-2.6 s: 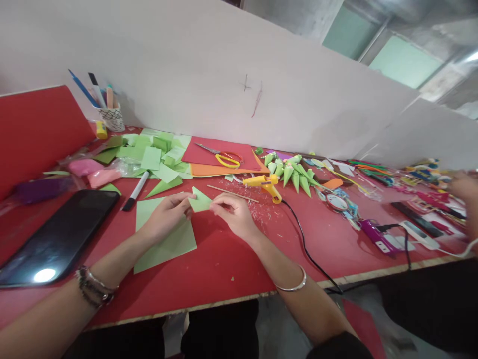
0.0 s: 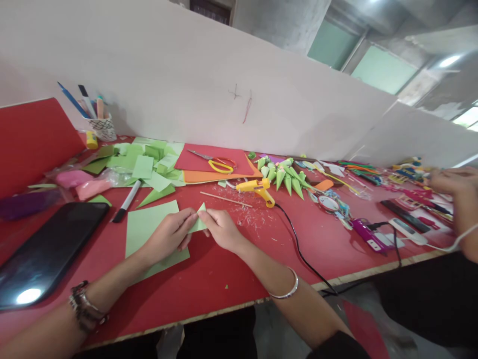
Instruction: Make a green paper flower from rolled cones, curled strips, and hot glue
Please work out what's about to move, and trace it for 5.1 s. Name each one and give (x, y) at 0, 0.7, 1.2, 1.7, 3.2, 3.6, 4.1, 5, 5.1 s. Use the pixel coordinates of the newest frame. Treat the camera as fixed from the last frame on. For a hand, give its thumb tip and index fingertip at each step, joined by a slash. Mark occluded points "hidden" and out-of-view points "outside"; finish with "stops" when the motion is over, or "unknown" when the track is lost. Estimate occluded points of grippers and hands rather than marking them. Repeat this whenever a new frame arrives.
small folded green paper triangle: (199, 219) (196, 220) (201, 212) (205, 228) (196, 217) (207, 196) (212, 203) stops
light green paper sheet: (155, 239) (155, 239) (155, 239) (155, 239) (155, 239) (155, 246) (170, 273) (213, 263) (212, 264)
left hand: (199, 216)/(192, 231) (196, 213)/(190, 226) (199, 214)/(190, 231) (203, 223)/(191, 238) (195, 215)/(187, 232) (174, 231)/(172, 208) (151, 333)/(177, 270) (199, 284)/(211, 242) (201, 283)/(214, 241)
right hand: (200, 212)/(206, 231) (197, 216)/(207, 233) (202, 209)/(210, 229) (207, 207)/(213, 230) (198, 214)/(204, 235) (207, 205)/(200, 213) (198, 230)/(193, 230) (240, 274)/(226, 274) (238, 276)/(227, 278)

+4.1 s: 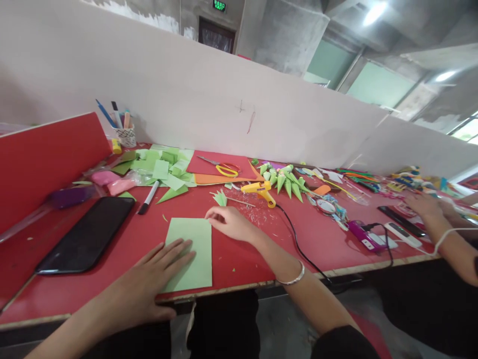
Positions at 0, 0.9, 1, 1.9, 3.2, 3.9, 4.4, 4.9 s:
light green paper sheet: (188, 253) (223, 249) (222, 249) (213, 244) (213, 241) stops
left hand: (172, 304)/(193, 253) (211, 264)/(220, 233) (214, 264)/(223, 232) (212, 256)/(215, 218) (203, 270)/(212, 221) (195, 275)/(215, 258) (191, 291)/(213, 262) (188, 286)/(204, 276)
right hand: (211, 220)/(206, 220) (246, 259)/(234, 259) (244, 260)/(235, 263) (212, 234)/(217, 236) (214, 229)/(217, 232) stops

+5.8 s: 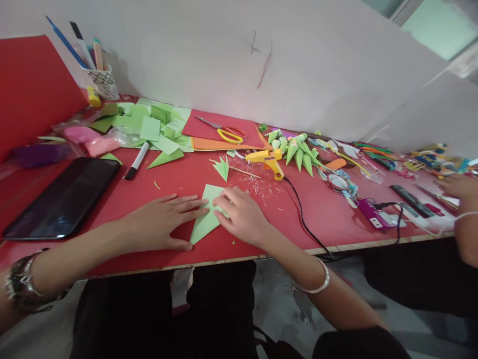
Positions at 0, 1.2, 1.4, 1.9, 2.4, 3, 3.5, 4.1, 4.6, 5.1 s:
light green paper sheet: (208, 211) (213, 211) (212, 213) (225, 188) (202, 238) (207, 226) (205, 222) stops
left hand: (191, 245)/(209, 211) (184, 246)/(210, 207) (191, 245)/(211, 203) (204, 207)/(215, 200) (188, 217)/(208, 211) (186, 249)/(197, 247) (193, 237)/(184, 240) (178, 236)/(200, 229) (155, 244)/(184, 239) (156, 264)/(181, 241)
right hand: (214, 214)/(213, 209) (240, 219)/(233, 195) (236, 216)/(233, 202) (255, 210)/(245, 191) (229, 231)/(214, 228) (219, 244)/(214, 237) (214, 233)/(220, 236) (213, 229)/(222, 232) (214, 227)/(219, 229) (199, 250)/(184, 239)

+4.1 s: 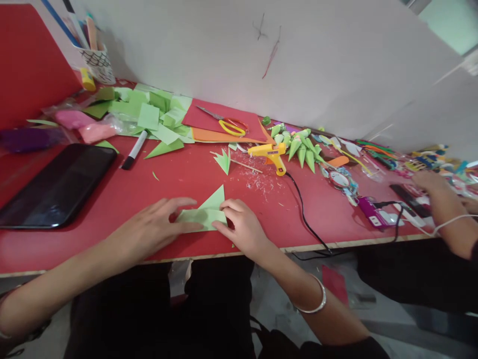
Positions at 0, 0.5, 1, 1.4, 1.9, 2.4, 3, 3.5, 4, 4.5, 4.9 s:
light green paper sheet: (206, 214) (204, 215) (205, 213) (204, 214) (206, 214) (202, 215) (201, 215) (226, 216) (224, 219) (223, 222) (220, 224)
left hand: (177, 228)/(200, 223) (153, 236)/(183, 232) (154, 256)/(181, 234) (153, 252)/(179, 234) (151, 252)/(178, 237) (155, 254)/(176, 239) (185, 215)/(201, 205) (204, 215)/(203, 217) (197, 212)/(212, 200) (200, 214)/(214, 200) (203, 218)/(217, 207)
right hand: (213, 222)/(222, 226) (214, 221)/(219, 222) (198, 243)/(183, 232) (203, 254)/(197, 232) (234, 247)/(227, 230) (211, 231)/(202, 202) (217, 214)/(205, 217) (240, 196)/(227, 200) (230, 198)/(224, 197) (236, 202)/(230, 200) (236, 210)/(235, 191)

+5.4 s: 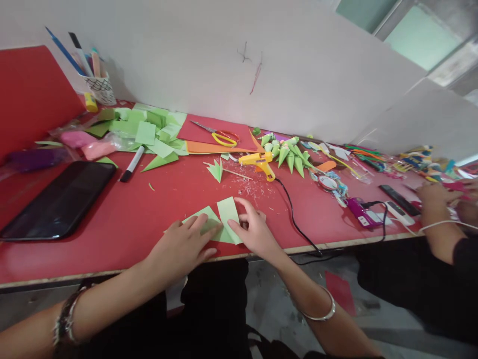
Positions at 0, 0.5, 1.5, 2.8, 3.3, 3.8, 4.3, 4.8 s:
light green paper sheet: (207, 225) (207, 225) (205, 224) (208, 226) (210, 234) (216, 217) (212, 219) (207, 212)
light green paper strip: (231, 219) (238, 221) (191, 140) (189, 145) stops
left hand: (213, 246)/(220, 225) (216, 260)/(222, 227) (196, 232)/(197, 204) (196, 237)/(200, 201) (197, 240)/(202, 245) (199, 249)/(213, 225) (190, 231)/(205, 227) (190, 221)/(186, 226)
right hand: (232, 222)/(232, 201) (246, 223)/(241, 207) (197, 156)/(197, 135) (221, 232)/(219, 208) (221, 246)/(208, 228) (230, 228)/(218, 230) (226, 234)/(213, 229) (222, 214)/(223, 221)

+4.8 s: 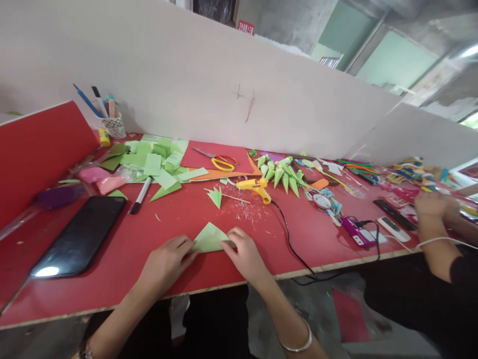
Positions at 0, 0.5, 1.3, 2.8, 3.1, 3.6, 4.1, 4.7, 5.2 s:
left hand: (195, 249)/(191, 253) (193, 245)/(184, 254) (191, 241)/(181, 252) (198, 249)/(213, 235) (191, 251)/(214, 232) (186, 254)/(212, 233) (186, 254)/(213, 231) (188, 255)/(211, 232) (202, 244)/(211, 220)
right hand: (223, 242)/(225, 248) (223, 236)/(224, 241) (223, 234)/(225, 239) (222, 232)/(224, 233) (221, 232)/(224, 233) (202, 266)/(194, 252) (235, 258)/(227, 247) (224, 245)/(219, 233) (222, 242)/(218, 223)

